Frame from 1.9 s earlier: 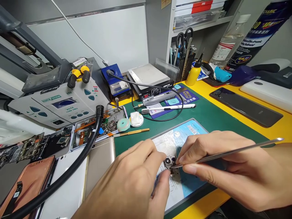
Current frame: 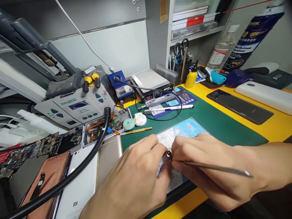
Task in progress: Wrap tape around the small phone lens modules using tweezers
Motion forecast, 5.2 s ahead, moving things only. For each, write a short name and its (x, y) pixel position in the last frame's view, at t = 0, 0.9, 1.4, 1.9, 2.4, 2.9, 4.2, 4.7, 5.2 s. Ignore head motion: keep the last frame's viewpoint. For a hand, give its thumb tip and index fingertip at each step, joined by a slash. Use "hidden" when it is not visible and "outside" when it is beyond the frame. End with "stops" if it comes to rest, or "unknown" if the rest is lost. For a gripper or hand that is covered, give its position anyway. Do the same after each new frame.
metal tweezers with perforated handle: (212, 167) (184, 130) (169, 140) (227, 128) (197, 125) (192, 122) (214, 44) hidden hidden
small phone camera lens module: (169, 154) (169, 155) (159, 159) (170, 157) (170, 156) (171, 154) (170, 155) (170, 158) (170, 159)
left hand: (162, 161)/(166, 168) (163, 159)/(169, 163) (161, 157)/(165, 166) (168, 160)/(164, 165) (165, 162)/(166, 163) (169, 161)/(166, 158) (164, 161)/(166, 158) (167, 164)/(165, 159) (169, 165)/(165, 161)
right hand: (186, 167)/(181, 178) (169, 147)/(182, 158) (167, 161)/(175, 170) (196, 142)/(194, 153) (180, 135)/(189, 146) (180, 128)/(186, 138) (196, 51)/(194, 53) (179, 49)/(182, 48) (178, 50)/(181, 49)

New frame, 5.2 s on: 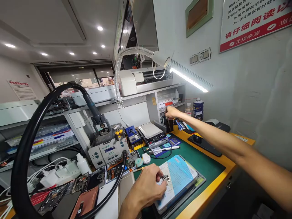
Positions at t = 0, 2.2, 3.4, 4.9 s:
right hand: (163, 117)/(165, 116) (164, 119)/(164, 117) (166, 134)/(168, 132) (165, 119)/(166, 116)

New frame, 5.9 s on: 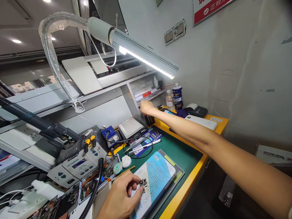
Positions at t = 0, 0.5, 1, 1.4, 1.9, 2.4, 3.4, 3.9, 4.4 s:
right hand: (138, 112)/(141, 110) (139, 112)/(141, 110) (140, 108)/(142, 107) (140, 106)/(141, 105) (141, 107)/(141, 106) (140, 105)/(140, 104) (142, 112)/(141, 110) (143, 113)/(143, 110) unknown

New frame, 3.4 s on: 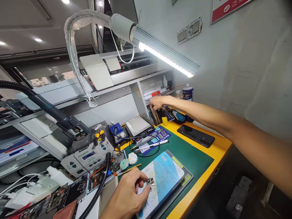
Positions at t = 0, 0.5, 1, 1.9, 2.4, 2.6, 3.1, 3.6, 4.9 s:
small phone camera lens module: (151, 181) (150, 181) (150, 182) (149, 179) (143, 165) (142, 162) (143, 162) stops
left hand: (148, 185)/(148, 184) (148, 185)/(148, 184) (147, 185)/(147, 185) (147, 183)/(147, 181) (142, 170)/(142, 165) (142, 168)/(141, 162) (146, 166)/(141, 161) (141, 162)/(143, 169) (142, 162)/(144, 170)

